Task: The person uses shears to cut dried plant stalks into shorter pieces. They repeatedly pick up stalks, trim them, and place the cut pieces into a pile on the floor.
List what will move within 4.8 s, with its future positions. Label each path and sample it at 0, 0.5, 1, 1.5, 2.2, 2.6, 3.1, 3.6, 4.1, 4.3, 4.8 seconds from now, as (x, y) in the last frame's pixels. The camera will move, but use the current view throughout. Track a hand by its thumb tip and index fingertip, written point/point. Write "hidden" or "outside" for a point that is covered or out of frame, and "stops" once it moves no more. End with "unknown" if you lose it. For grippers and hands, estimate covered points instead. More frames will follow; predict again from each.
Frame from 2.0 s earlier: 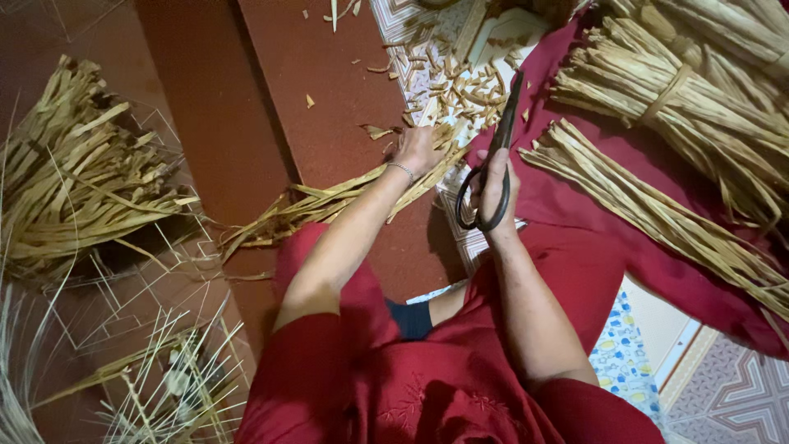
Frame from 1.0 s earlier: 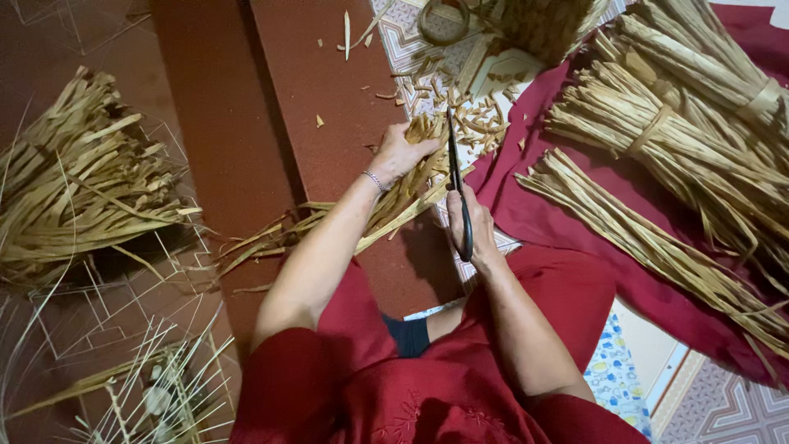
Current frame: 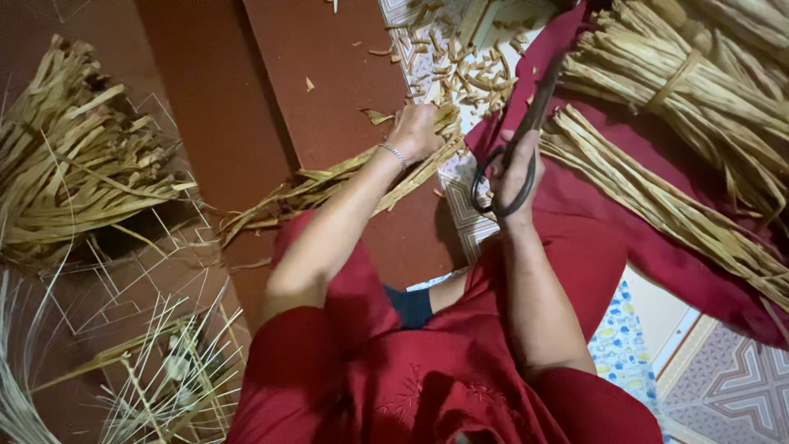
black metal shears: (523, 138) (510, 141) (463, 159) (471, 153) (446, 193) (444, 224) (495, 243) (500, 265) (496, 328) (494, 316) (479, 294)
handful of dried stalks: (345, 179) (356, 179) (377, 181) (375, 186) (348, 177) (345, 200) (407, 208) (412, 214) (426, 218) (408, 223) (424, 211)
left hand: (432, 147)/(434, 127) (436, 120)/(436, 103) (436, 112)/(432, 95) (431, 112)/(434, 95) (429, 145)/(434, 125) (432, 182)/(430, 177) (456, 169)/(448, 147) (459, 179)/(461, 162) (459, 182)/(463, 164) (459, 185)/(463, 164) (458, 185)/(451, 162)
right hand: (535, 137)/(502, 139) (502, 140)/(484, 150) (463, 161)/(453, 166) (476, 151)/(465, 159) (440, 197)/(453, 201) (437, 205)/(439, 196) (478, 189)/(484, 183) (472, 180)/(488, 157) (467, 184)/(480, 166) (468, 177)/(478, 162) (463, 158)/(469, 148)

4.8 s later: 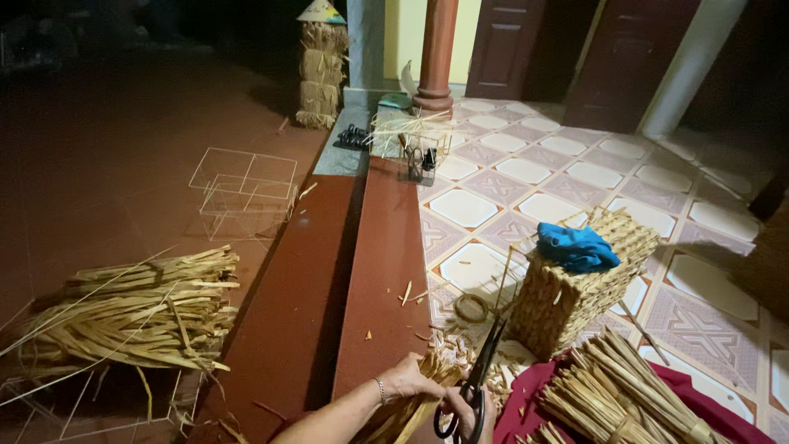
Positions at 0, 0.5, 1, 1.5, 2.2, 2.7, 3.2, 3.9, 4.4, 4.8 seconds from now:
black metal shears: (473, 386) (453, 354) (448, 356) (448, 362) (450, 398) (452, 406) stops
handful of dried stalks: (407, 413) (394, 355) (394, 365) (396, 370) (392, 368) (412, 407) (431, 415) (424, 400) (465, 331) (508, 334)
left hand: (440, 394)/(435, 380) (429, 304)/(427, 308) (430, 325)/(431, 318) (430, 326)/(430, 326) (422, 328)/(417, 313) (462, 373)/(466, 359) (487, 401)/(492, 365) (459, 354)/(458, 316) (431, 390)/(427, 321) (360, 341)/(368, 328)
right hand: (449, 370)/(453, 366) (453, 364)/(444, 354) (444, 368)/(439, 355) (442, 376)/(444, 364) (454, 411)/(464, 399) (404, 405)/(419, 375) (408, 404)/(421, 382) (446, 371)/(449, 363) (490, 297)/(493, 296) unknown

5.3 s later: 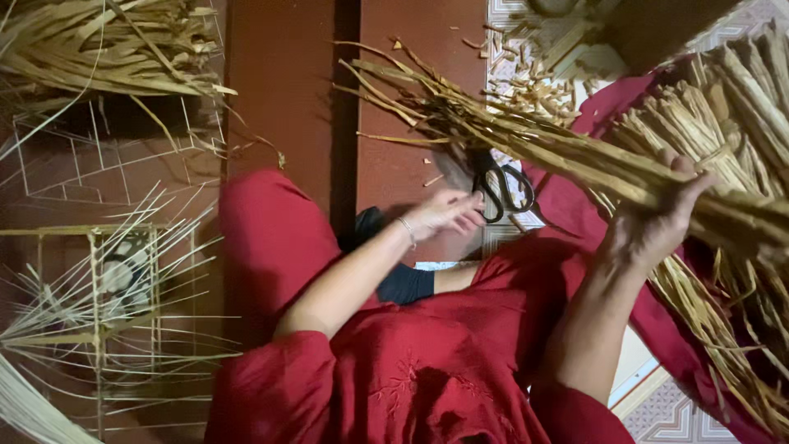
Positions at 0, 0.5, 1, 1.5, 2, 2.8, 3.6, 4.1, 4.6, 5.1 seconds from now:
black metal shears: (488, 170) (488, 170) (488, 170) (488, 170) (497, 179) (548, 147) (541, 153) (544, 152) (562, 150) (564, 153)
handful of dried stalks: (573, 158) (493, 211) (474, 143) outside (415, 71) (417, 72) (437, 89) stops
left hand: (476, 198)/(483, 202) (462, 125)/(471, 126) (474, 7)/(480, 13) outside (474, 37)/(464, 35) (469, 36)/(454, 50) (483, 70)/(481, 67) (474, 78)/(475, 74) (477, 90)/(474, 91) (481, 83)/(483, 72)
right hand: (708, 187)/(683, 164) (534, 297)/(550, 283) (476, 261)/(471, 250) (442, 221)/(424, 201) (505, 192)/(515, 178) (528, 173)/(551, 140) (524, 170)/(535, 147) (555, 178)/(520, 147) (561, 168)/(540, 138) (547, 180)/(559, 138)

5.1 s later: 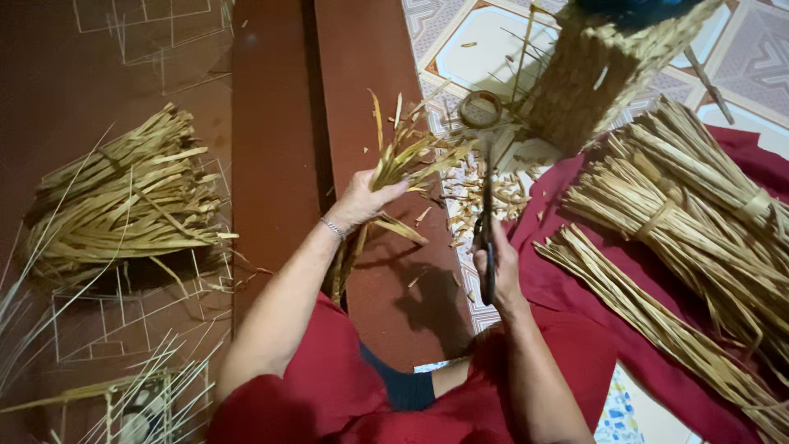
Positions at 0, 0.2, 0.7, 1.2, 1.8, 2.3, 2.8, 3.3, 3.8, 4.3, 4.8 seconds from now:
black metal shears: (487, 228) (464, 241) (473, 233) (478, 236) (472, 237) (487, 225) (493, 225) (503, 223) (504, 238) (431, 265) (422, 261)
handful of dried stalks: (372, 201) (381, 202) (387, 201) (396, 203) (397, 209) (403, 220) (400, 222) (401, 224) (340, 176) (339, 188) (342, 192)
left hand: (405, 187)/(408, 177) (411, 195)/(412, 182) (418, 202)/(421, 189) (412, 199)/(413, 206) (418, 199)/(408, 215) (430, 226)/(423, 219) (429, 234)/(429, 218) (423, 225)/(424, 217) (331, 165)/(342, 178) (356, 177)/(352, 182) (365, 181)/(360, 185)
right hand: (478, 253)/(486, 215) (464, 262)/(464, 222) (470, 248)/(465, 235) (471, 254)/(478, 219) (469, 254)/(470, 231) (478, 246)/(490, 211) (483, 241)/(493, 211) (494, 235)/(491, 233) (500, 250)/(485, 229) (434, 280)/(416, 268) (428, 273)/(408, 270)

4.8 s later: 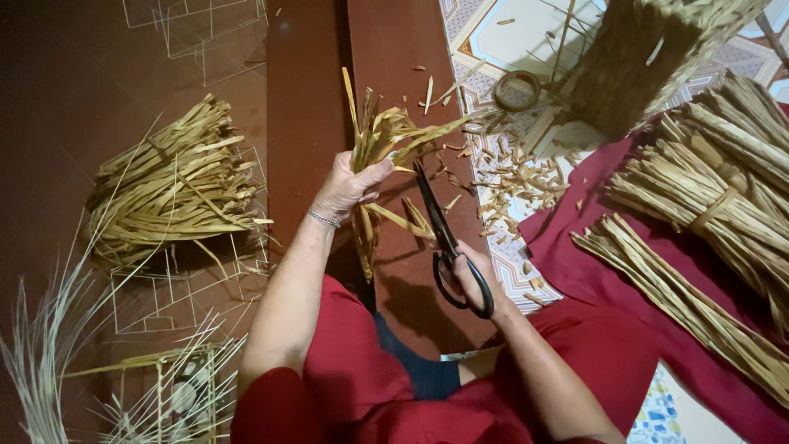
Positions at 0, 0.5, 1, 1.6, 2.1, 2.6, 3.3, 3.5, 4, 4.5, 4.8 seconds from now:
black metal shears: (449, 245) (473, 234) (469, 225) (485, 223) (473, 216) (496, 214) (451, 239) (449, 232) (469, 217) (485, 218) (454, 246)
handful of dried stalks: (366, 175) (354, 175) (357, 182) (358, 182) (344, 180) (340, 181) (337, 173) (344, 172) (357, 188) (346, 179) (343, 172)
left hand: (389, 163)/(385, 168) (370, 156)/(366, 164) (377, 167)/(370, 175) (376, 171)/(373, 173) (351, 178)/(359, 171) (342, 169)/(354, 161) (336, 160)/(357, 164) (343, 166)/(359, 161) (359, 196)/(377, 157) (346, 181)/(366, 142) (343, 169)/(358, 154)
right hand: (456, 257)/(437, 254) (473, 246)/(457, 228) (482, 233)/(454, 223) (494, 228)/(466, 223) (498, 219)/(455, 212) (509, 212)/(478, 212) (473, 233)/(430, 240) (475, 229)/(430, 233) (493, 218)/(448, 214) (501, 217)/(465, 222) (475, 237)/(437, 251)

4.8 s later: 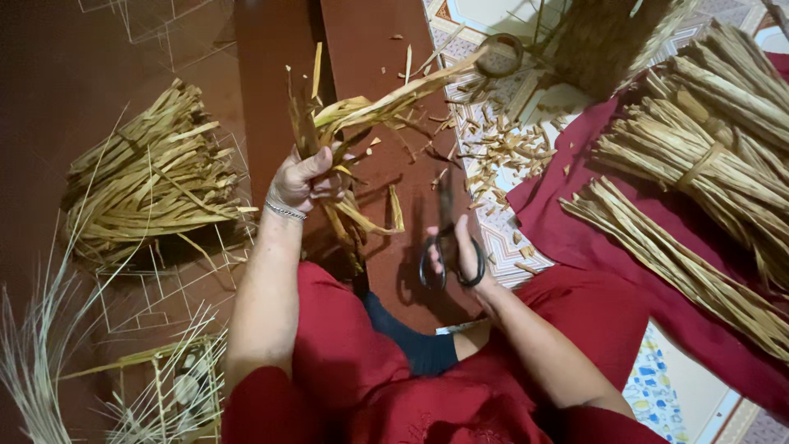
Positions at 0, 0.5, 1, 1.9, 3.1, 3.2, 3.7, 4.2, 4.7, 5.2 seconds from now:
black metal shears: (446, 226) (445, 206) (474, 195) (515, 182) (515, 188) (514, 188) (519, 191) (502, 202) (456, 226) (456, 226)
handful of dried stalks: (327, 154) (332, 161) (319, 155) (314, 166) (294, 168) (295, 167) (310, 167) (297, 155) (278, 179) (265, 176)
left hand: (325, 151)/(341, 135) (332, 165)/(351, 137) (314, 152)/(335, 155) (320, 158)/(315, 165) (294, 172)/(292, 174) (298, 170)/(297, 172) (316, 168)/(307, 179) (298, 143)/(302, 152) (300, 167)/(291, 155) (289, 181)/(286, 183)
right hand: (467, 215)/(430, 232) (471, 192)/(426, 212) (492, 189)/(458, 196) (526, 188)/(497, 175) (526, 190)/(495, 191) (528, 189)/(493, 191) (536, 200)/(498, 180) (489, 201)/(501, 192) (474, 202)/(482, 200) (483, 89)/(485, 81)

